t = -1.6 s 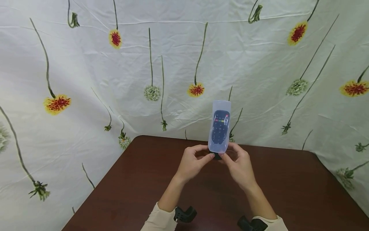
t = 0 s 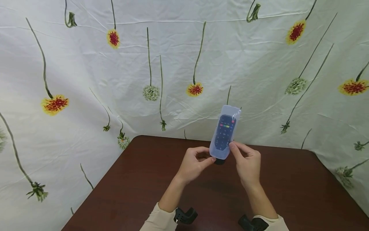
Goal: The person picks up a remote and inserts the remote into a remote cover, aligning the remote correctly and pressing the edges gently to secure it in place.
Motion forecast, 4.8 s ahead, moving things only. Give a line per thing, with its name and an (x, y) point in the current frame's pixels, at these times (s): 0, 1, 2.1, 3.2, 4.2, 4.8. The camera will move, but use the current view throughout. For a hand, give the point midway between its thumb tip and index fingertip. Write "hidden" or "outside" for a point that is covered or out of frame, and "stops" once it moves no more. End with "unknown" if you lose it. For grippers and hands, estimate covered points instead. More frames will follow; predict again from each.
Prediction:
black remote control: (224, 137) (215, 131) (196, 147) (198, 143) (228, 141) (231, 139)
translucent silicone remote cover: (225, 132) (216, 126) (195, 142) (197, 144) (228, 142) (231, 140)
left hand: (208, 156) (205, 151) (184, 135) (187, 138) (211, 158) (216, 162)
right hand: (222, 142) (210, 148) (194, 161) (199, 157) (223, 142) (228, 140)

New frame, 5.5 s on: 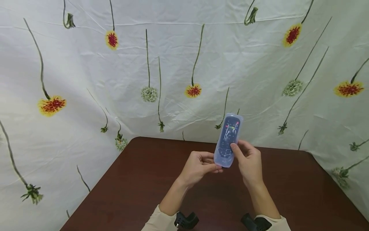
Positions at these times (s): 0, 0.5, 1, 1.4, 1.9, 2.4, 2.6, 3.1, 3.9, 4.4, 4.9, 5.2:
black remote control: (228, 139) (225, 142) (207, 154) (198, 150) (198, 149) (197, 148) (198, 147) (199, 146) (225, 148) (228, 145) stops
translucent silicone remote cover: (228, 141) (225, 144) (207, 156) (198, 151) (198, 150) (197, 148) (198, 148) (199, 148) (225, 148) (228, 146) stops
left hand: (214, 162) (206, 160) (195, 145) (187, 139) (185, 138) (186, 138) (187, 139) (188, 140) (212, 162) (215, 167) stops
right hand: (224, 142) (220, 144) (203, 155) (197, 169) (194, 171) (193, 169) (193, 168) (199, 160) (221, 144) stops

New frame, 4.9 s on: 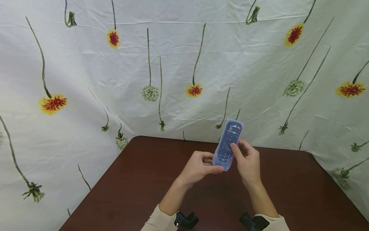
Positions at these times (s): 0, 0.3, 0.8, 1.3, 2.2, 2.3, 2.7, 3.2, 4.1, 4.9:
black remote control: (228, 144) (227, 144) (227, 144) (229, 146) (217, 156) (218, 156) (219, 158) (219, 157) (216, 150) (215, 154)
translucent silicone remote cover: (228, 145) (227, 145) (227, 145) (229, 147) (217, 157) (218, 157) (219, 158) (219, 157) (216, 154) (215, 157)
left hand: (215, 164) (215, 164) (215, 164) (215, 164) (206, 154) (206, 155) (207, 157) (206, 155) (206, 155) (200, 145)
right hand: (224, 141) (223, 141) (223, 142) (226, 142) (212, 151) (212, 151) (212, 152) (214, 150) (213, 147) (208, 151)

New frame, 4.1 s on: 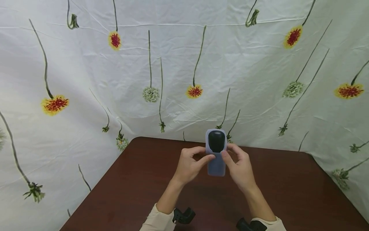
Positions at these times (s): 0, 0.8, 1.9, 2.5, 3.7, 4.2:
black remote control: (216, 151) (215, 154) (211, 156) (214, 153) (213, 156) (215, 161)
translucent silicone remote cover: (216, 154) (215, 157) (210, 159) (212, 156) (212, 159) (214, 164)
left hand: (206, 155) (200, 146) (196, 144) (201, 142) (204, 149) (209, 153)
right hand: (213, 148) (208, 151) (204, 153) (206, 150) (212, 150) (217, 158)

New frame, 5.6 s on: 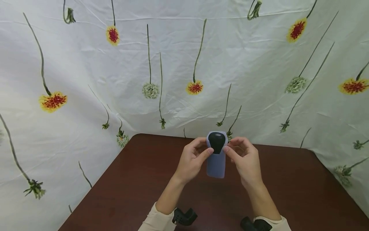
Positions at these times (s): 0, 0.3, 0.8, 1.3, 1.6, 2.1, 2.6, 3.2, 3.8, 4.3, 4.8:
black remote control: (217, 152) (216, 154) (215, 153) (213, 152) (212, 153) (208, 155) (206, 154) (213, 150) (214, 151) (216, 156) (218, 158)
translucent silicone remote cover: (217, 155) (216, 156) (214, 156) (212, 155) (212, 156) (208, 158) (206, 157) (211, 153) (214, 153) (215, 158) (217, 158)
left hand: (206, 146) (207, 146) (202, 143) (199, 148) (196, 151) (193, 147) (192, 140) (201, 144) (204, 147) (207, 153) (208, 155)
right hand: (218, 145) (215, 147) (211, 150) (208, 151) (207, 152) (203, 153) (200, 151) (207, 147) (211, 147) (216, 153) (217, 157)

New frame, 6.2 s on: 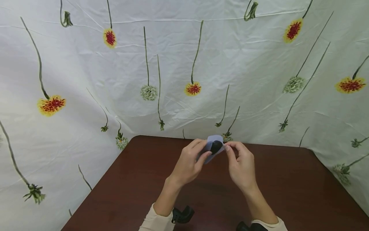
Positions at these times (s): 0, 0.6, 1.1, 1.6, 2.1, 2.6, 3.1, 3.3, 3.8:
black remote control: (214, 148) (213, 149) (212, 151) (208, 153) (207, 154) (208, 161) (210, 160) (210, 160) (213, 156)
translucent silicone remote cover: (212, 148) (213, 150) (212, 151) (209, 153) (208, 155) (208, 162) (210, 161) (210, 161) (213, 157)
left hand: (205, 149) (205, 147) (197, 142) (196, 146) (195, 144) (195, 145) (198, 145) (199, 145) (202, 148)
right hand: (218, 146) (211, 147) (205, 155) (202, 157) (200, 158) (199, 158) (201, 157) (201, 157) (206, 156)

